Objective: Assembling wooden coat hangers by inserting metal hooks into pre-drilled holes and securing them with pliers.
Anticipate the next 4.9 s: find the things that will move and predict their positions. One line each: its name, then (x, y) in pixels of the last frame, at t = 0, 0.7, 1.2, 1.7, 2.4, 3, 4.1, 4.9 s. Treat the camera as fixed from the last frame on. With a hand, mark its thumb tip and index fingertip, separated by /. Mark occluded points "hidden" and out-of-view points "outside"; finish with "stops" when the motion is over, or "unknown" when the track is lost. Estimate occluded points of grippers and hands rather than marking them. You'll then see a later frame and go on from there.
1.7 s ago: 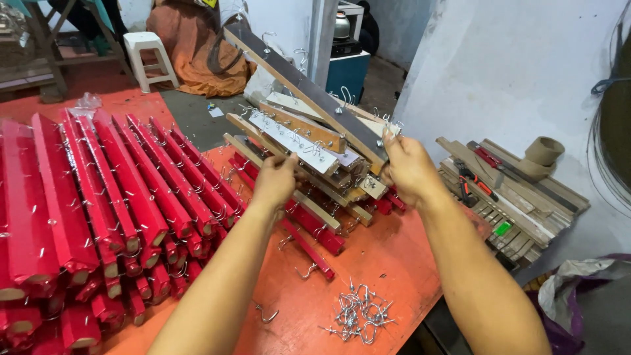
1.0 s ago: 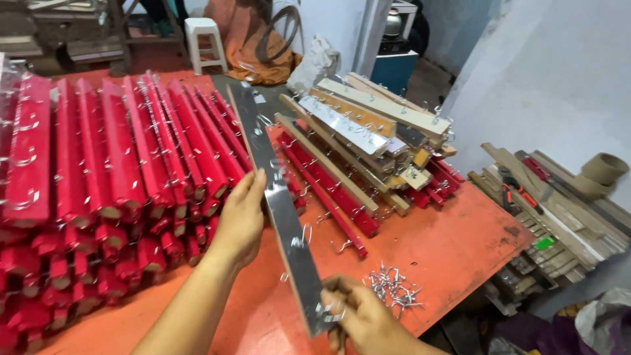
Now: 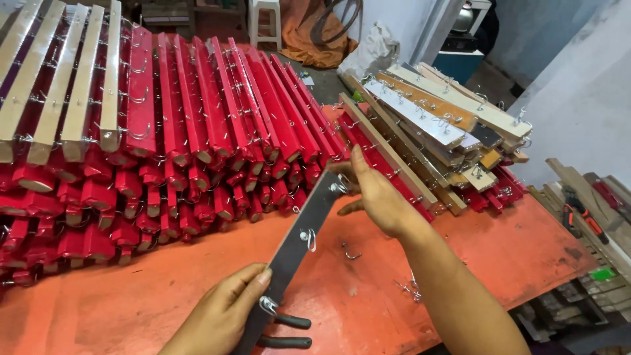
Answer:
dark-faced wooden hanger bar with metal hooks: (276, 276) (254, 311) (231, 329) (225, 323) (254, 352) (250, 347) (260, 297) (225, 301)
left hand: (269, 274)/(284, 285) (249, 311)/(261, 308) (241, 343)/(253, 297) (222, 318)/(241, 289) (263, 348)/(256, 298) (259, 342)/(260, 291) (243, 274)/(254, 237) (230, 266)/(259, 253)
right hand: (357, 149)/(324, 171) (325, 185)/(300, 217) (304, 222)/(281, 218) (287, 246)/(280, 249) (310, 262)/(312, 270) (309, 253)/(302, 255) (284, 234)/(274, 228) (268, 230)/(260, 234)

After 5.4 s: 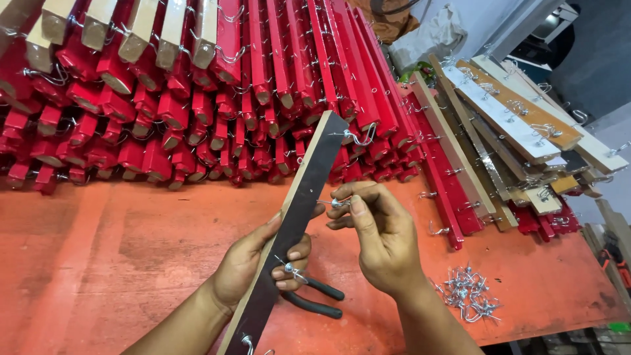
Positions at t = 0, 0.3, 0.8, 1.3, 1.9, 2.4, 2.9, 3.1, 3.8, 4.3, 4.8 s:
dark-faced wooden hanger bar with metal hooks: (278, 254) (277, 258) (279, 260) (289, 268) (293, 275) (314, 283) (311, 285) (311, 287) (290, 331) (286, 336) (300, 334)
left hand: (283, 215)/(324, 207) (286, 218)/(328, 214) (290, 225)/(313, 237) (297, 238)/(335, 231) (308, 251)/(339, 245) (323, 269)/(338, 288) (324, 267)/(331, 286) (325, 268)/(348, 271) (286, 334)/(305, 303) (309, 317)/(318, 264) (325, 331)/(331, 270)
right hand: (356, 201)/(341, 200) (353, 199)/(338, 197) (339, 212)/(333, 206) (384, 193)/(381, 198) (418, 194)/(399, 190) (435, 176)/(382, 188) (430, 170)/(379, 189) (427, 175)/(377, 189) (386, 245)/(339, 227) (375, 300)/(342, 252) (355, 286)/(356, 322)

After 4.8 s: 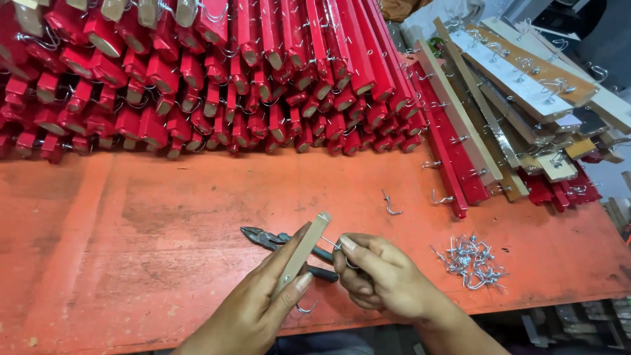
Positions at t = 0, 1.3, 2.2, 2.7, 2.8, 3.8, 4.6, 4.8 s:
dark-faced wooden hanger bar with metal hooks: (284, 281) (285, 263) (258, 269) (251, 292) (250, 296) (222, 330) (199, 344) (171, 334)
left hand: (309, 278)/(317, 222) (305, 252)/(323, 211) (257, 179)/(302, 178) (245, 191)/(274, 222) (248, 202)/(269, 218) (147, 236)/(196, 195) (179, 296)/(184, 236) (114, 245)/(124, 209)
right hand: (344, 240)/(345, 275) (386, 197)/(348, 192) (329, 205)/(307, 220) (254, 309)/(246, 255) (248, 321)/(245, 263) outside/(221, 310) outside/(212, 341) outside/(207, 330)

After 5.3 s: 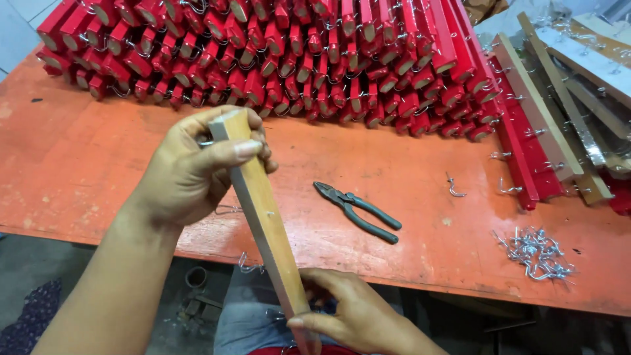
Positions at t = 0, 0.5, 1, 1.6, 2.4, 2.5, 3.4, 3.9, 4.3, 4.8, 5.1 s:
dark-faced wooden hanger bar with metal hooks: (274, 247) (275, 286) (281, 281) (295, 262) (298, 256) (296, 256) (285, 250) (297, 246) (347, 226) (364, 225) (361, 223)
pliers with dark teal handles: (353, 208) (353, 208) (352, 204) (389, 210) (366, 211) (363, 211) (322, 231) (338, 216) (371, 193) (389, 189) (386, 187)
left hand: (254, 148)/(258, 128) (291, 262)/(289, 202) (302, 259)/(289, 211) (319, 237)/(309, 202) (323, 229)/(311, 198) (321, 228)/(309, 197) (306, 212)/(296, 184) (328, 149)/(312, 143) (376, 102)/(353, 76) (349, 156)/(348, 169) (343, 132)/(350, 156)
right hand: (290, 324)/(286, 279) (280, 339)/(275, 309) (348, 228)/(361, 209) (402, 230)/(378, 217) (380, 228)/(376, 233) (378, 225)/(368, 230) (338, 223)/(326, 258) (342, 220)/(316, 213) (341, 226)/(344, 217) (364, 206)/(368, 207) (361, 205)/(371, 207)

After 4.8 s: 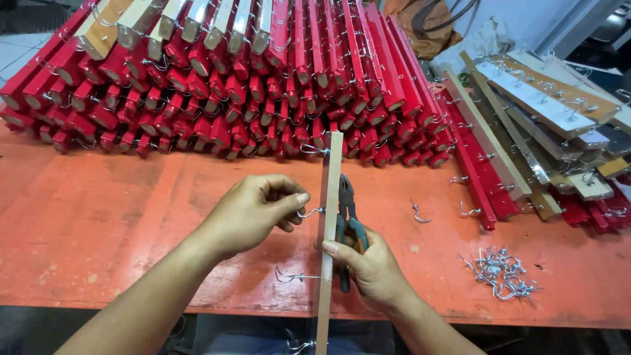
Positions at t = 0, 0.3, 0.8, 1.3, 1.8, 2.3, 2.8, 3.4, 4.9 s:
dark-faced wooden hanger bar with metal hooks: (327, 261) (325, 259) (319, 257) (311, 258) (301, 261) (308, 264) (299, 260) (309, 238) (329, 176)
pliers with dark teal handles: (347, 225) (344, 223) (340, 222) (333, 222) (370, 227) (364, 232) (336, 252) (333, 245) (349, 193)
left hand: (306, 196)/(307, 208) (298, 175)/(310, 194) (309, 175)/(333, 192) (328, 215)/(328, 201) (319, 232)/(313, 207) (328, 236)/(323, 212) (314, 224)/(308, 211) (330, 174)/(325, 177) (305, 130)/(343, 153)
right hand: (326, 243)/(331, 242) (323, 242)/(334, 242) (320, 238)/(326, 236) (310, 245)/(314, 236) (378, 233)/(362, 241) (373, 235)/(363, 249) (340, 228)/(344, 284) (318, 270)/(314, 255) (331, 219)/(326, 212)

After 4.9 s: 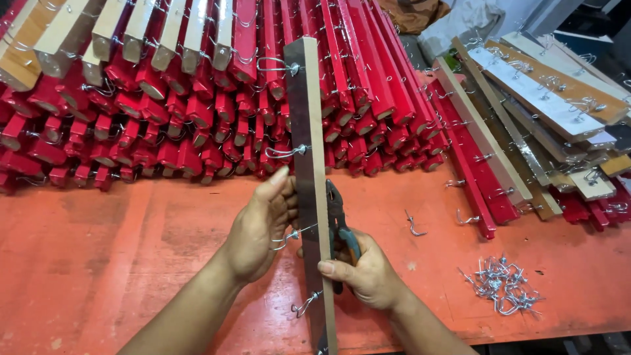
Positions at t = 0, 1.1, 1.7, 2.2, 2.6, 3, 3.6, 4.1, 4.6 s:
dark-faced wooden hanger bar with metal hooks: (314, 217) (333, 200) (314, 184) (312, 191) (310, 198) (309, 204) (311, 208) stops
pliers with dark teal handles: (338, 229) (360, 214) (346, 237) (342, 233) (337, 236) stops
left hand: (280, 173)/(328, 191) (329, 229)/(345, 211) (314, 212)/(319, 204) (313, 217)/(309, 220) (315, 218)/(308, 226) (310, 221)/(310, 218) (314, 223)/(306, 229) stops
right hand: (320, 265)/(314, 251) (341, 236)/(325, 218) (336, 250)/(347, 223) (331, 243)/(339, 218) (334, 217)/(339, 218) (331, 214)/(344, 235) (341, 230)/(352, 232) (331, 243)/(354, 227) (342, 232)/(351, 230)

